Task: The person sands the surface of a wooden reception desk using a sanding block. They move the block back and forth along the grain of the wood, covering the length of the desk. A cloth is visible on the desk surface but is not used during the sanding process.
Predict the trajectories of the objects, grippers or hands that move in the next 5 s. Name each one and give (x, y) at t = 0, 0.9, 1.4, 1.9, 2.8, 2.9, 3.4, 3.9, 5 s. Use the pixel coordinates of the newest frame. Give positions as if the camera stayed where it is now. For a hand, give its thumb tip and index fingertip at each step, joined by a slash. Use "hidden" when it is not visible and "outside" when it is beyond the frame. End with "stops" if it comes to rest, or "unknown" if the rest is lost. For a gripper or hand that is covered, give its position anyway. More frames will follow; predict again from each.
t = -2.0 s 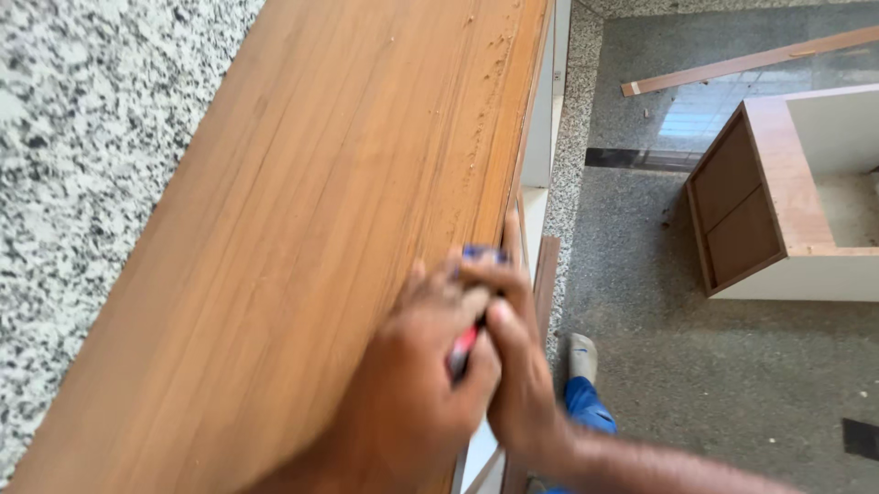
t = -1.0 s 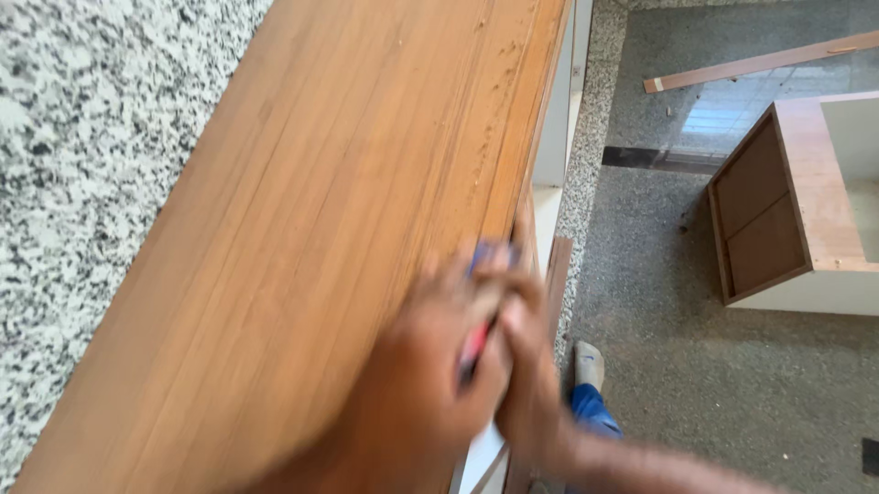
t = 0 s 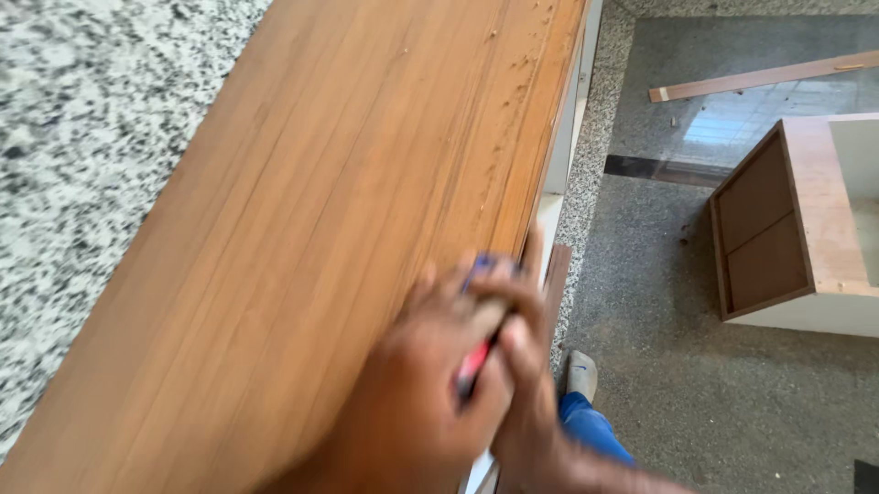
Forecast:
blue and red sanding block: (474, 354) (511, 202) outside outside (522, 146) (530, 139) (509, 124) (511, 126) outside
left hand: (496, 357)/(502, 302) (533, 188)/(538, 140) outside outside (546, 132)/(553, 97) (546, 132)/(554, 97) (499, 91)/(522, 68) (498, 93)/(522, 69) outside
right hand: (513, 325)/(478, 289) (545, 192)/(517, 166) outside outside (565, 127)/(546, 83) (577, 136)/(571, 89) (545, 230)/(523, 187) (562, 168)/(544, 134) outside

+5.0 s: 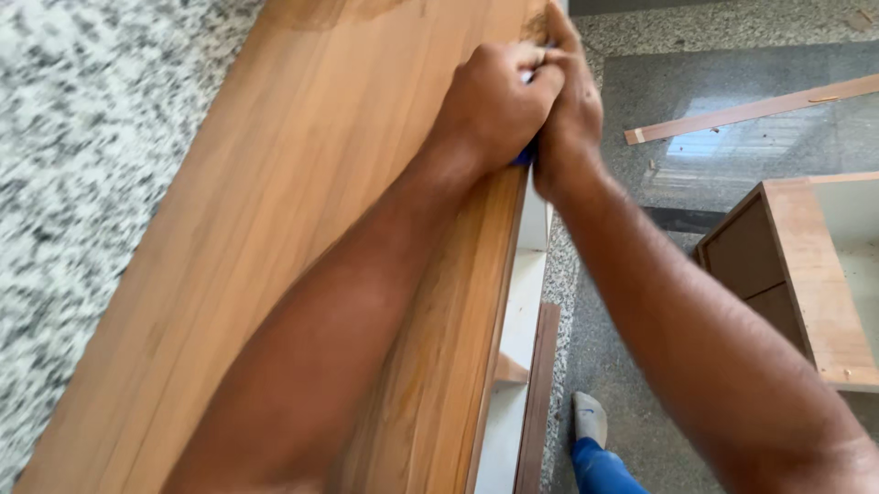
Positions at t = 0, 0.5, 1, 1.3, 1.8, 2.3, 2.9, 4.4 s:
blue and red sanding block: (529, 85) outside (518, 85) (492, 277) (525, 62) (533, 21) (536, 15) (502, 160)
left hand: (566, 56)/(565, 45) outside/(470, 441) (551, 57)/(554, 44) (507, 283)/(508, 260) (543, 55)/(543, 43) outside outside (520, 161)/(523, 139)
right hand: (564, 41)/outside (484, 476)/(484, 370) (550, 47)/outside (521, 239)/(510, 175) (554, 30)/outside outside outside (533, 129)/(524, 77)

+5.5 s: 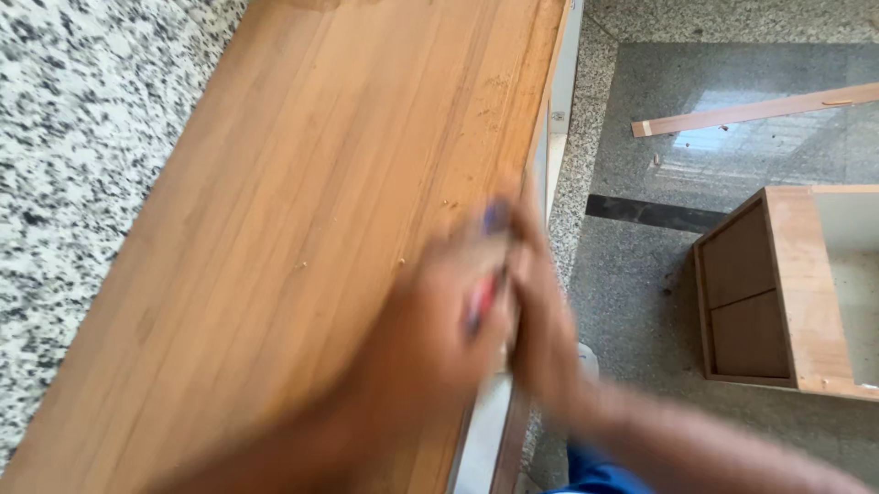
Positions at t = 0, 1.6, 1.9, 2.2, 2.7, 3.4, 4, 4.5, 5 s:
blue and red sanding block: (483, 291) hidden hidden hidden hidden (512, 140) outside outside outside

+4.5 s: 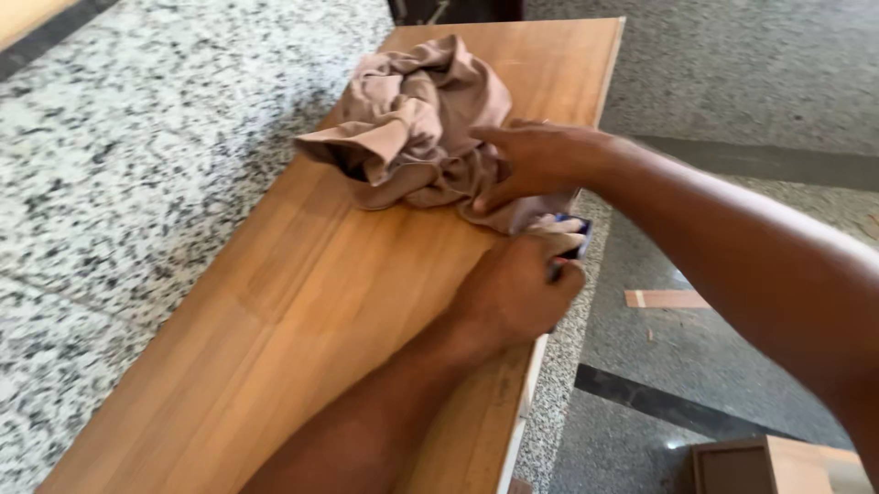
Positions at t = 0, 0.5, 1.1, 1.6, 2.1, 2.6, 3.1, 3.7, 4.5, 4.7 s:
blue and red sanding block: (563, 263) (527, 255) (435, 424) outside (491, 421) (560, 189) outside (552, 204) outside (491, 359)
crumpled brown cloth: (419, 130) (318, 145) (304, 147) stops
left hand: (579, 259)/(578, 236) (539, 253)/(543, 234) (435, 404)/(461, 376) outside (505, 440)/(519, 391) (593, 147)/(578, 159) outside (579, 173)/(563, 186) outside (513, 360)/(506, 351)
right hand: (474, 198)/(475, 137) (410, 154)/(392, 117) outside outside (534, 393)/(545, 329) (599, 135)/(587, 112) outside (588, 164)/(554, 143) outside (531, 329)/(498, 295)

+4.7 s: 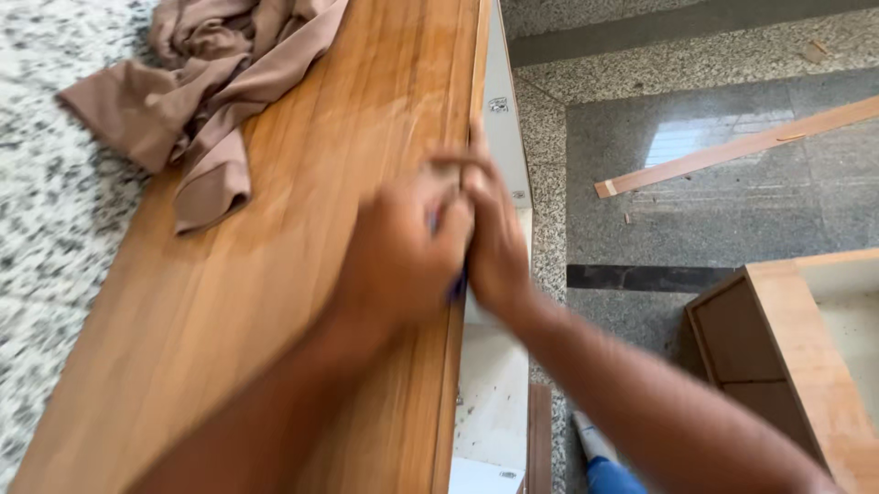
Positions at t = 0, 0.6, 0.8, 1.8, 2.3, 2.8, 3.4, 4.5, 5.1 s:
blue and red sanding block: (442, 222) (453, 181) outside (469, 154) outside (473, 181) (431, 339) (460, 128) outside
left hand: (458, 206)/(454, 209) (468, 160)/(460, 177) outside/(431, 419) (481, 74)/(473, 97) outside/(431, 429) (456, 122)/(458, 122) (449, 330)/(449, 287) (469, 63)/(470, 90) outside
right hand: (474, 179)/(436, 161) (479, 146)/(443, 130) (453, 443)/(420, 391) (502, 80)/(464, 91) (447, 460)/(423, 387) (494, 90)/(462, 110) (462, 302)/(446, 239) (480, 55)/(445, 58) outside

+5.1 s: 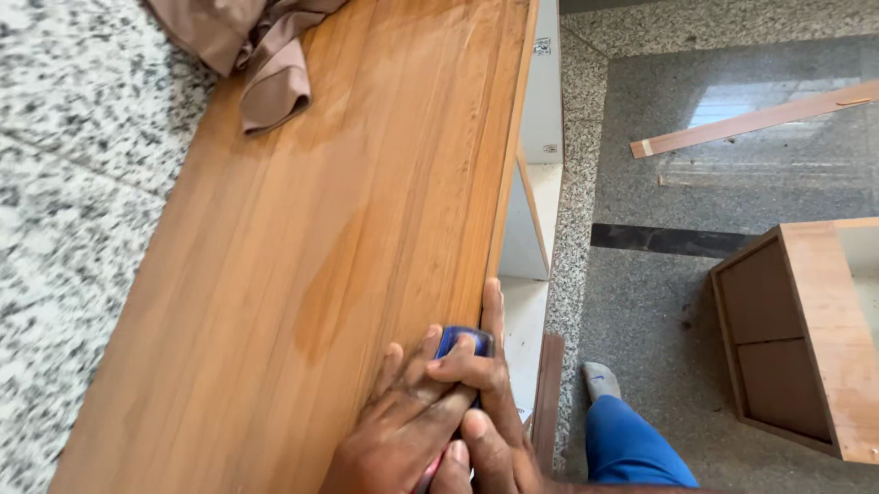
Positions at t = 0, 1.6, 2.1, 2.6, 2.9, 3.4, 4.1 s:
blue and red sanding block: (453, 405) (513, 127) (508, 152) (502, 182) (460, 402) (464, 351) (463, 458)
left hand: (461, 419)/(475, 370) (544, 39)/(530, 53) unknown
right hand: (473, 413)/(442, 368) (485, 318)/(457, 272) (490, 492)/(448, 467) (554, 228)/(540, 175) (484, 347)/(500, 265) (495, 307)/(498, 231) (504, 408)/(496, 328)

